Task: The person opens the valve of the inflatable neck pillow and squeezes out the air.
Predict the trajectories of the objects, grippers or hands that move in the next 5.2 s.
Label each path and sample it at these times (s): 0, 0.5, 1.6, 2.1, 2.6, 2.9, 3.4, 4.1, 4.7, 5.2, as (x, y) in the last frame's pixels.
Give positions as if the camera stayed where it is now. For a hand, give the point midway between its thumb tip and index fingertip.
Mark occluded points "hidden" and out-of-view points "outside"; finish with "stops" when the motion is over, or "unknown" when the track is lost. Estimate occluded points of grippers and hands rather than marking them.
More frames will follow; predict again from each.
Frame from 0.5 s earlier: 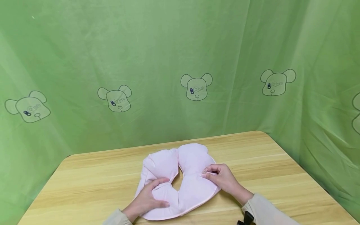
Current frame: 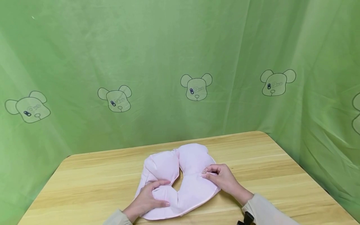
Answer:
left hand: (179, 191) (179, 191) (179, 193) (178, 194) (178, 193) (177, 190) (163, 175) (168, 149) (176, 153) (177, 155)

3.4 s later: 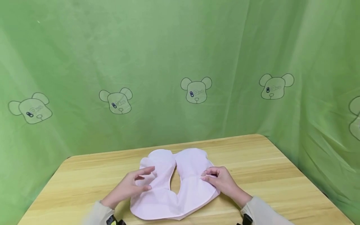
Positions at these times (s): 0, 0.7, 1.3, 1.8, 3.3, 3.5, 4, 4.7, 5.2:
left hand: (163, 176) (168, 151) (176, 154) (177, 157) (179, 163) (178, 164) (178, 164) (177, 164) (173, 164)

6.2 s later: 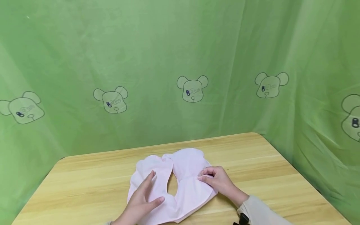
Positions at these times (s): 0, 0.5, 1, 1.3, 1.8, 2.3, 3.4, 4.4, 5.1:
left hand: (168, 182) (175, 186) (183, 185) (187, 185) (195, 182) (202, 185) (207, 183) (208, 184) (209, 185)

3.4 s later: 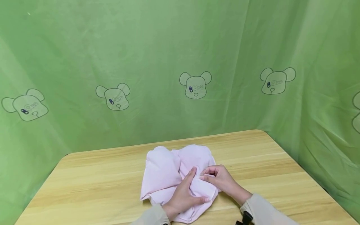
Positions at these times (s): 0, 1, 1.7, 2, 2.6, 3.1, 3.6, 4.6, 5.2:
left hand: (210, 180) (211, 182) (212, 183) (213, 185) (213, 188) (211, 188) (211, 189) (210, 189) (206, 182)

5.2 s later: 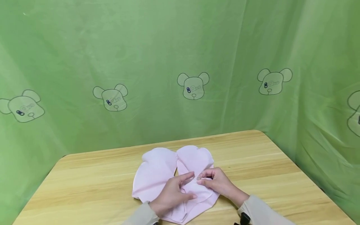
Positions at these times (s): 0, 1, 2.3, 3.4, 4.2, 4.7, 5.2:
left hand: (204, 183) (173, 175) (179, 183) (182, 186) (184, 188) stops

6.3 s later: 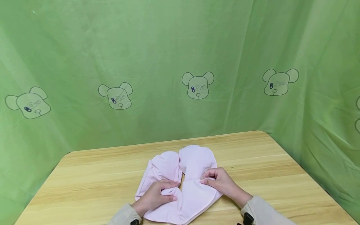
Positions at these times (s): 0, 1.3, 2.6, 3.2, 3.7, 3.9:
left hand: (187, 189) (203, 154) (212, 155) (212, 157) stops

